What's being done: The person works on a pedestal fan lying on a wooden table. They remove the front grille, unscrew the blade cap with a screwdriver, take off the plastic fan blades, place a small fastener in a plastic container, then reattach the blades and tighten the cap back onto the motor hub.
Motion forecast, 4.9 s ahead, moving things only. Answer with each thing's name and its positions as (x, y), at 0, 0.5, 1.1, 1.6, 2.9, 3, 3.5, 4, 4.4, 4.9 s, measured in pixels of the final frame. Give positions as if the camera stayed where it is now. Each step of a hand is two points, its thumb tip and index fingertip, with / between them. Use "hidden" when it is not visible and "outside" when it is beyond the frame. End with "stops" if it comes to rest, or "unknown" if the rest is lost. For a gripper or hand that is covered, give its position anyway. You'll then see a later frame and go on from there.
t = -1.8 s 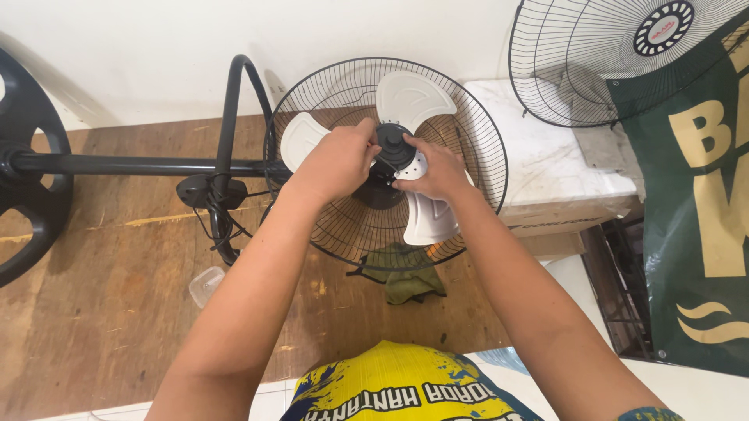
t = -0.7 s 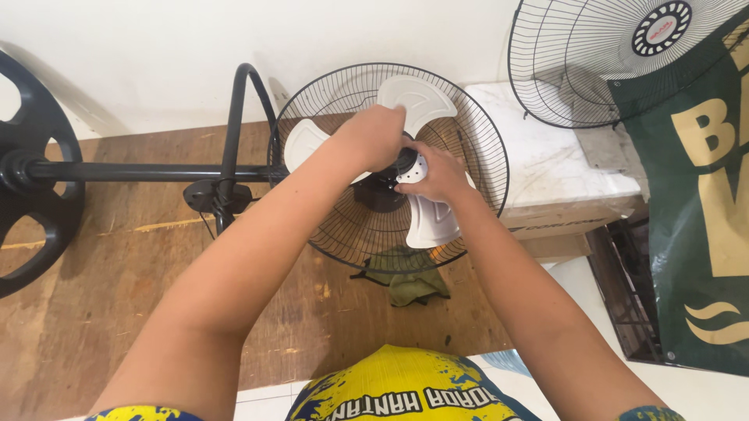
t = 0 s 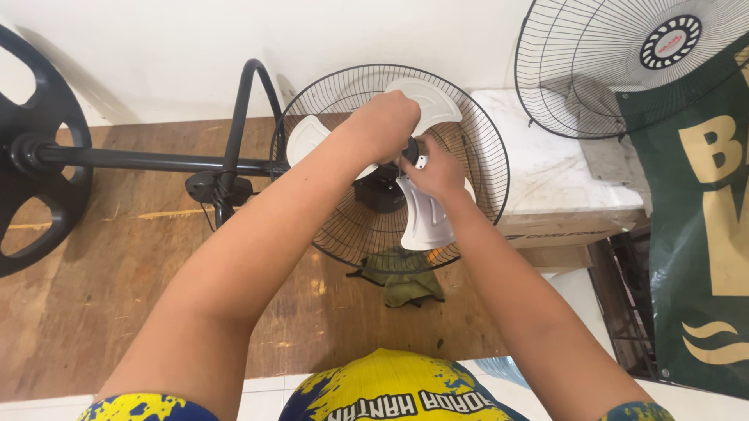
left hand: (396, 150)/(395, 138) (385, 147)/(385, 141) (411, 146)/(390, 140) (395, 155)/(391, 125) (414, 131)/(394, 128) (419, 129)/(395, 131) (423, 119)/(395, 134) (417, 121)/(407, 118) (396, 146)/(389, 129) (406, 129)/(381, 136)

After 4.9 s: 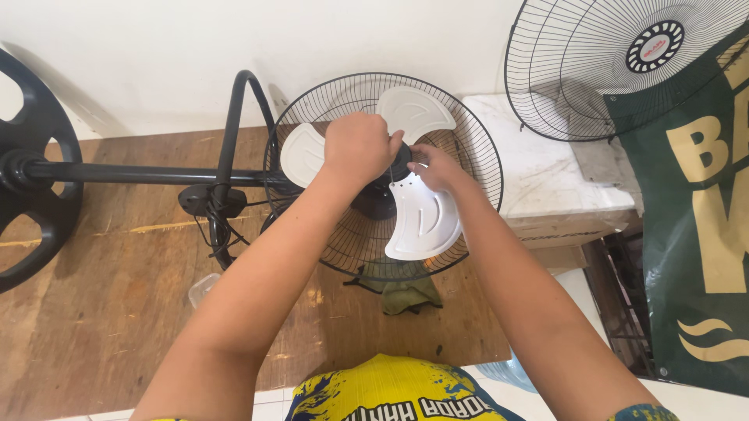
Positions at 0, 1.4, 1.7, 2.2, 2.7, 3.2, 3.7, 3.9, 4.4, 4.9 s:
orange-handled screwdriver: (391, 173) (348, 221) (348, 221) (348, 221) hidden hidden hidden hidden hidden hidden
white fan blade: (423, 221) (419, 254) (420, 254) (417, 257) (415, 258) (412, 256) (406, 257) (406, 259) (402, 249) (383, 224)
left hand: (400, 136)/(375, 144) (404, 213)/(394, 215) (399, 220)/(397, 212) (396, 222)/(395, 214) (394, 224)/(392, 213) (391, 222)/(386, 211) (385, 219)/(382, 211) (385, 220)/(383, 212) (374, 223)/(372, 213) (357, 221)/(346, 210)
right hand: (405, 164)/(407, 145) (414, 200)/(417, 201) (410, 200)/(412, 198) (393, 221)/(392, 215) (386, 218)/(387, 213) (381, 219)/(389, 216) (381, 213)/(381, 210) (380, 213)/(380, 210) (395, 201)/(398, 195) (386, 208)/(388, 204)

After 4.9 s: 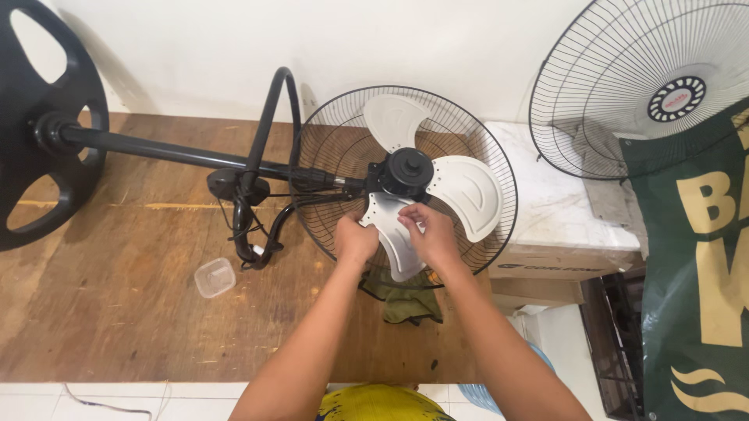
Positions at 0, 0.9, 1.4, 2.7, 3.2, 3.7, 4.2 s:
white fan blade: (396, 234) (393, 221) (393, 221) (393, 221) (396, 230) (397, 242) (459, 244)
left hand: (370, 228)/(360, 216) (230, 275)/(222, 269) (199, 284)/(185, 270) (290, 253)/(280, 249) (375, 228)/(359, 206) (376, 218)/(358, 206) (431, 223)/(421, 213)
right hand: (401, 219)/(403, 215) (219, 275)/(220, 269) (190, 271)/(193, 262) (312, 250)/(316, 246) (416, 230)/(432, 222) (422, 229)/(434, 224) (491, 216)/(480, 221)

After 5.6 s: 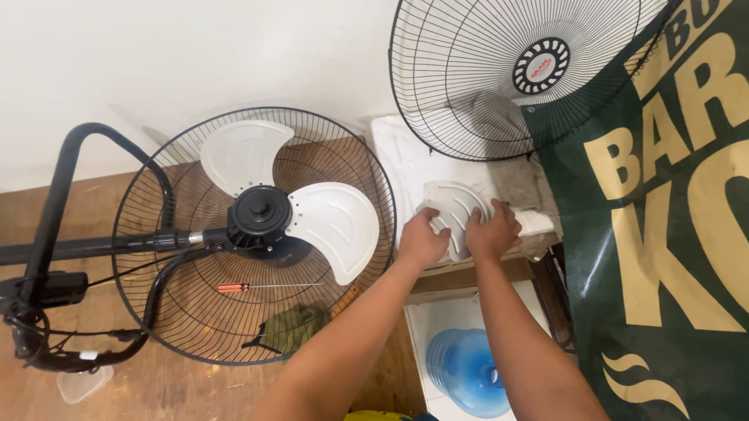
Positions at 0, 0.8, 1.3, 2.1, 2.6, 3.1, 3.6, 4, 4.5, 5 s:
orange-handled screwdriver: (252, 287) (290, 274) (254, 279) (254, 217) (255, 215) (261, 212) (275, 206) (283, 208) (288, 204) hidden
white fan blade: (337, 225) (322, 211) (292, 278) (280, 284) stops
left hand: (449, 230)/(436, 212) (258, 290)/(259, 284) (220, 298)/(213, 291) (206, 238)/(198, 230) (206, 234)/(199, 226) (211, 224)/(202, 219) (224, 215)/(221, 209) (247, 199)/(229, 204) (257, 197)/(233, 191) (230, 193)/(221, 156)
right hand: (475, 206)/(492, 196) (317, 233)/(326, 197) (270, 279)/(303, 214) (253, 286)/(294, 221) stops

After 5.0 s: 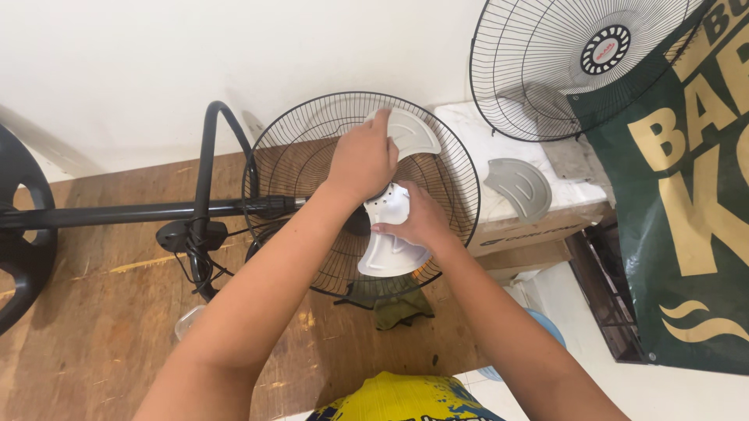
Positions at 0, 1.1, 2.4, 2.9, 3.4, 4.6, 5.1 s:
orange-handled screwdriver: hidden (388, 176) (383, 173) (372, 175) (322, 213) (340, 238) (347, 237)
white fan blade: (392, 235) (390, 235) (391, 237) (391, 237) (398, 233) (403, 232) (406, 227)
left hand: (395, 136)/(389, 106) (391, 145)/(383, 114) (391, 143)/(374, 139) (367, 148)/(343, 168) (312, 198)/(308, 225) (340, 243)/(336, 239) (342, 243)/(342, 234)
right hand: (375, 231)/(403, 181) (390, 195)/(396, 183) (393, 189)/(394, 179) (393, 190)/(394, 181) (394, 185)/(395, 182) (394, 184)/(397, 180) (404, 165)/(407, 167)

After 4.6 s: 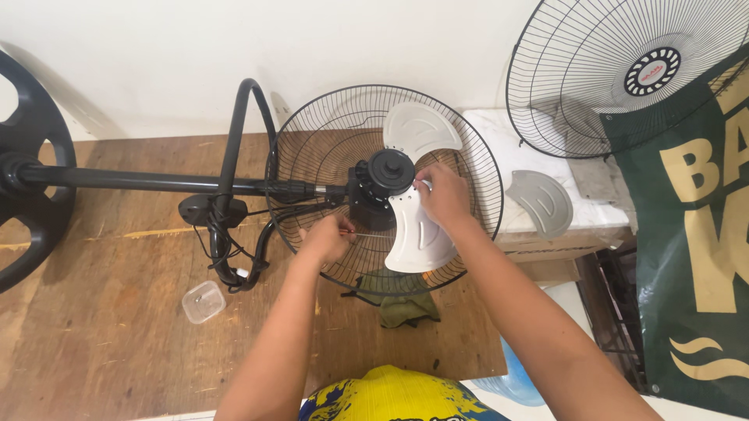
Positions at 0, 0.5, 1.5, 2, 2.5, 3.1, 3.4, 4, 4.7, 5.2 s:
orange-handled screwdriver: (353, 233) (361, 232) (375, 225) (375, 225) (375, 225) (375, 225) (375, 225) (375, 225) (357, 226) (386, 171)
white fan blade: (419, 234) (422, 229) (433, 215) (433, 215) (433, 215) (433, 215) (433, 215) (433, 215) (420, 232) (422, 232)
left hand: (354, 237)/(351, 233) (356, 238)/(357, 229) (324, 270)/(318, 260) (243, 308)/(222, 293) (216, 319)/(187, 288) (222, 324)/(196, 304) (251, 319)/(233, 306) (348, 228)/(348, 224) (353, 233)/(347, 225) (389, 171)/(380, 163)
right hand: (417, 185)/(420, 181) (429, 167)/(432, 170) (320, 250)/(319, 243) (226, 310)/(226, 304) (195, 297)/(192, 288) (207, 297)/(199, 292) (246, 308)/(230, 298) (393, 223)/(401, 213) (394, 215)/(416, 174) (396, 216)/(418, 176)

